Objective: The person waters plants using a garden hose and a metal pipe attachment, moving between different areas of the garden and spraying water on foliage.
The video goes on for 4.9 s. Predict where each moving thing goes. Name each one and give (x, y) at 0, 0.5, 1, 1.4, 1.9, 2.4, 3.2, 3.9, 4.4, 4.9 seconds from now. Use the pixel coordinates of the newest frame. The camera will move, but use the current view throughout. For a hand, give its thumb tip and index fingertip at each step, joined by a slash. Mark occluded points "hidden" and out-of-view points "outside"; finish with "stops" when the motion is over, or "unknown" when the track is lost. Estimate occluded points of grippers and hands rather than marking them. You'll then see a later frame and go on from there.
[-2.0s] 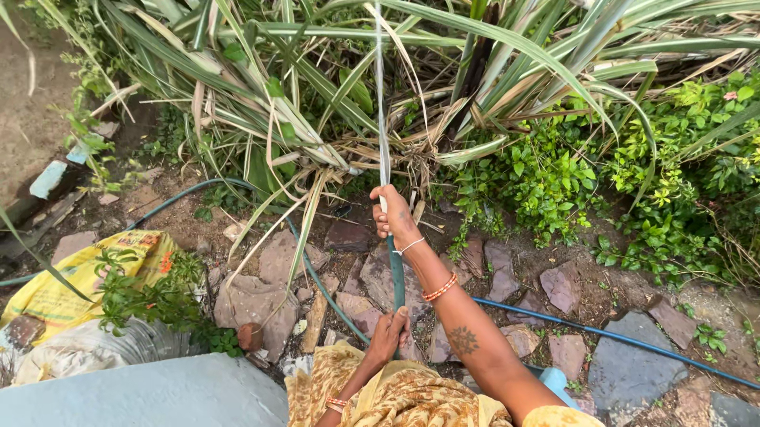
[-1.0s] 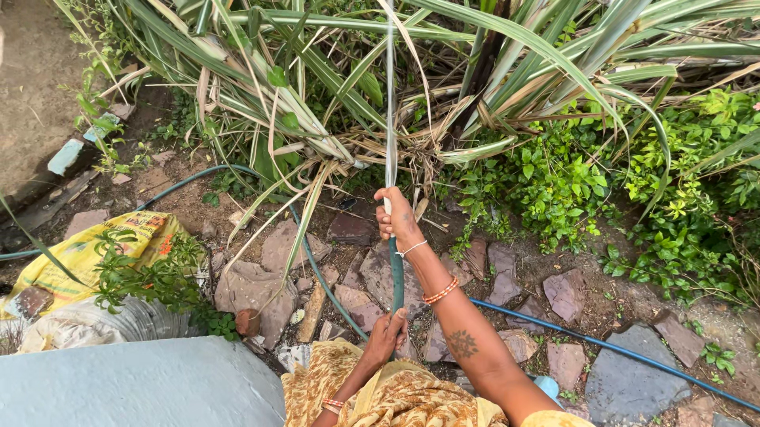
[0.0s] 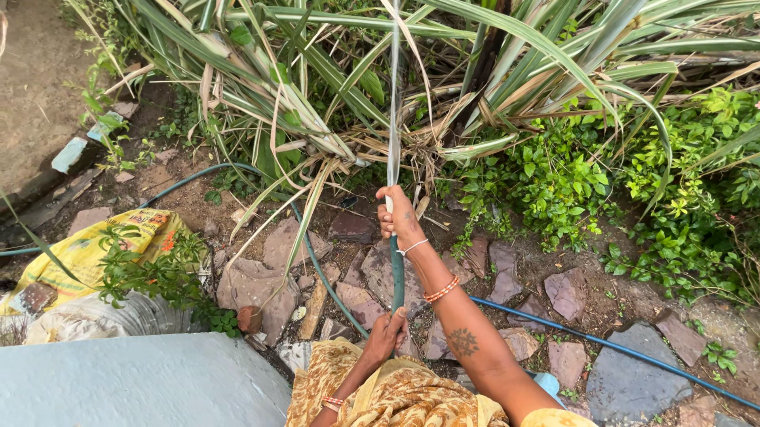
green garden hose with white pipe nozzle: (398, 267) (395, 269) (392, 271) (390, 272) (392, 273) (392, 273) (398, 273) (395, 273) (392, 274) (383, 272)
right hand: (386, 189)/(379, 200) (382, 192)/(374, 203) (372, 196)/(365, 207) (369, 197)/(363, 209) (369, 199)/(364, 210) (367, 199)/(361, 211) (375, 198)/(369, 209) (373, 200)/(368, 212) (372, 199)/(367, 210) (368, 199)/(362, 209)

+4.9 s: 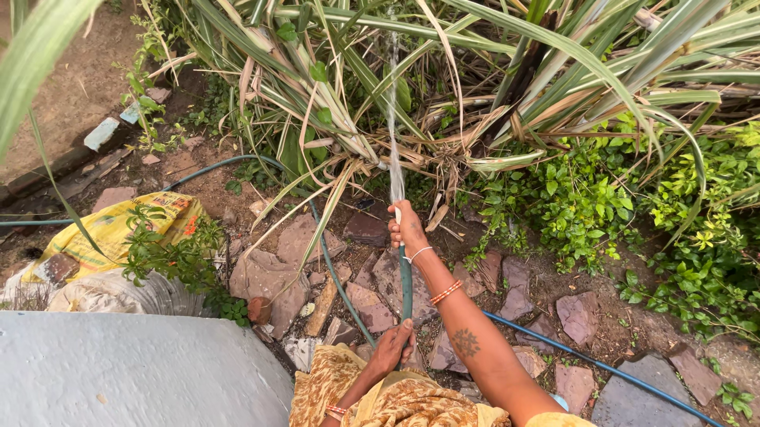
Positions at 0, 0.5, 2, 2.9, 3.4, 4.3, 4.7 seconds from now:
green garden hose with white pipe nozzle: (406, 278) (402, 275) (402, 275) (402, 275) (402, 279) (390, 283) (397, 275)
left hand: (407, 322)/(408, 347) (402, 319)/(405, 344) (403, 320)/(404, 346) (405, 320)/(405, 346) (404, 323)/(405, 349) (382, 328)/(383, 355) (388, 324)/(389, 350)

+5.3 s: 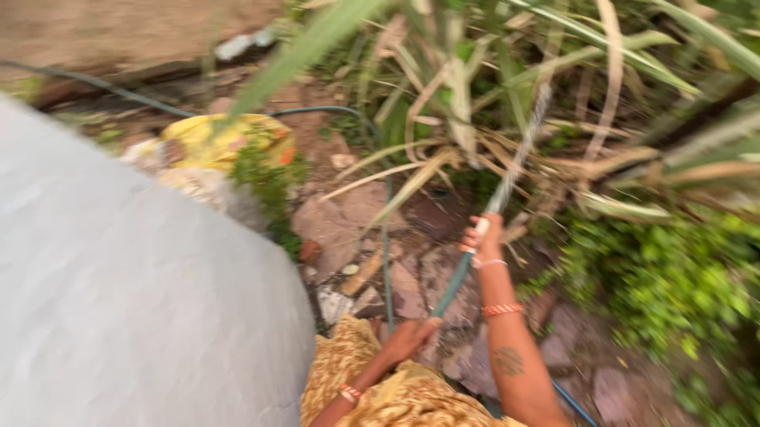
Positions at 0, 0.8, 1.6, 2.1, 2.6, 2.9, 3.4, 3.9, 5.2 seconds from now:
green garden hose with white pipe nozzle: (458, 278) (450, 287) (445, 305) (448, 307) (444, 305) (451, 302) (443, 289) (402, 299) (463, 347)
left hand: (436, 321)/(426, 345) (430, 327)/(419, 351) (421, 338)/(414, 364) (422, 339)/(411, 367) (421, 338)/(411, 366) (425, 336)/(417, 365) (413, 312)/(413, 327) (364, 325)/(352, 348) (445, 362)/(434, 379)
right hand: (487, 213)/(474, 218) (482, 220)/(471, 225) (476, 247)/(464, 253) (481, 253)/(465, 260) (473, 253)/(462, 258) (481, 249)/(470, 255) (486, 243)/(471, 246) (455, 257)/(439, 257) (509, 314)/(492, 309)

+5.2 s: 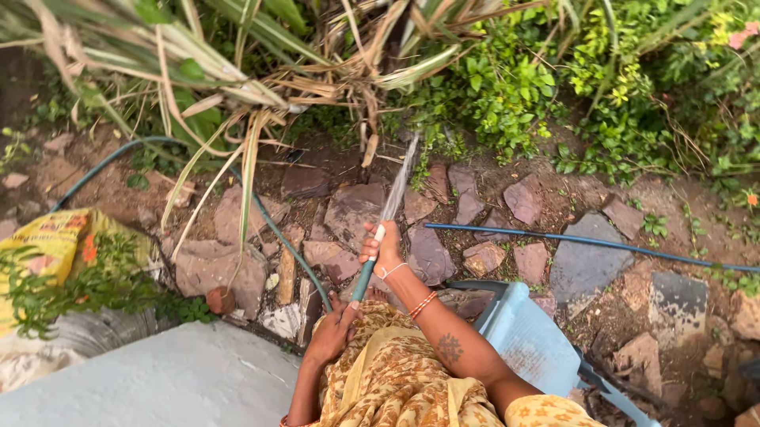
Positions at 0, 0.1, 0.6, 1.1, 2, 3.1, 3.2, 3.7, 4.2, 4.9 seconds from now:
green garden hose with white pipe nozzle: (365, 278) (366, 279) (368, 273) (381, 251) (397, 254) (378, 262) (377, 261) (379, 262) (385, 262) (386, 260)
left hand: (355, 305)/(360, 322) (356, 305)/(361, 322) (357, 299)/(360, 309) (371, 275)/(372, 286) (386, 276)/(383, 289) (370, 284)/(371, 299) (368, 285)/(370, 299) (370, 284)/(371, 300) (375, 283)/(375, 297) (378, 280)/(380, 294)
right hand: (383, 220)/(367, 226) (386, 220)/(370, 225) (390, 212)/(373, 215) (411, 188)/(391, 186) (430, 198)/(413, 198) (404, 201)/(388, 203) (401, 201)/(386, 203) (403, 201)/(387, 203) (413, 204)/(396, 204) (416, 201)/(400, 201)

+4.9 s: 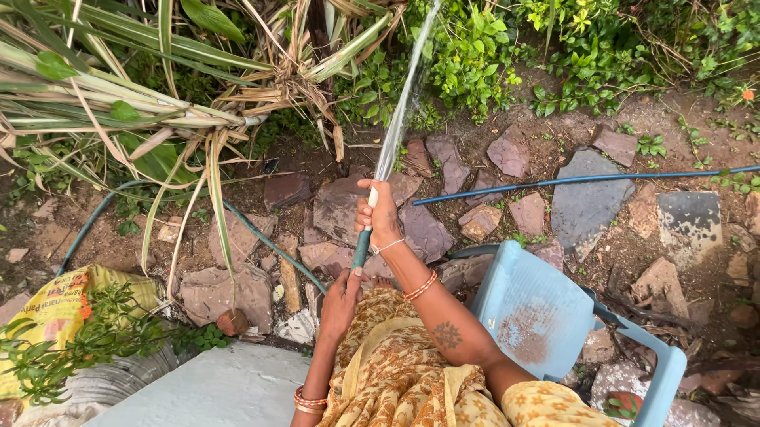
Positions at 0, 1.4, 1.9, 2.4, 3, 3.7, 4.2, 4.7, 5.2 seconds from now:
left hand: (357, 271)/(365, 283) (353, 273)/(360, 287) (348, 280)/(355, 294) (345, 283)/(355, 293) (348, 282)/(357, 290) stops
right hand: (377, 183)/(362, 186) (371, 186)/(357, 190) (362, 194)/(350, 201) (359, 196)/(348, 205) (363, 196)/(352, 204) (368, 196)/(356, 203) stops

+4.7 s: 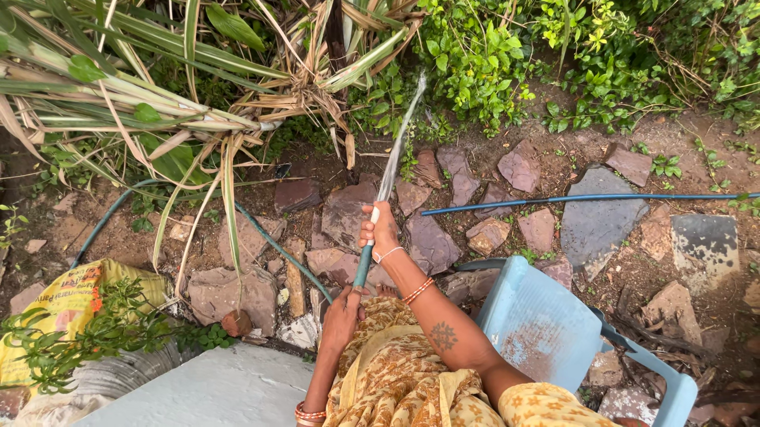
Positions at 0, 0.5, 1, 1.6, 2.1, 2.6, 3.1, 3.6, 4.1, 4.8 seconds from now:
green garden hose with white pipe nozzle: (363, 264) (364, 265) (364, 265) (365, 264) (365, 265) (364, 264) (365, 264) (360, 275) (376, 221) (371, 247)
left hand: (357, 290)/(365, 296) (357, 289)/(365, 294) (358, 288)/(366, 295) (358, 288)/(367, 294) (358, 288)/(367, 296) (357, 288)/(368, 296) (357, 288)/(366, 294) (443, 370)/(447, 313) (422, 267)/(406, 229) (367, 248)/(376, 266)

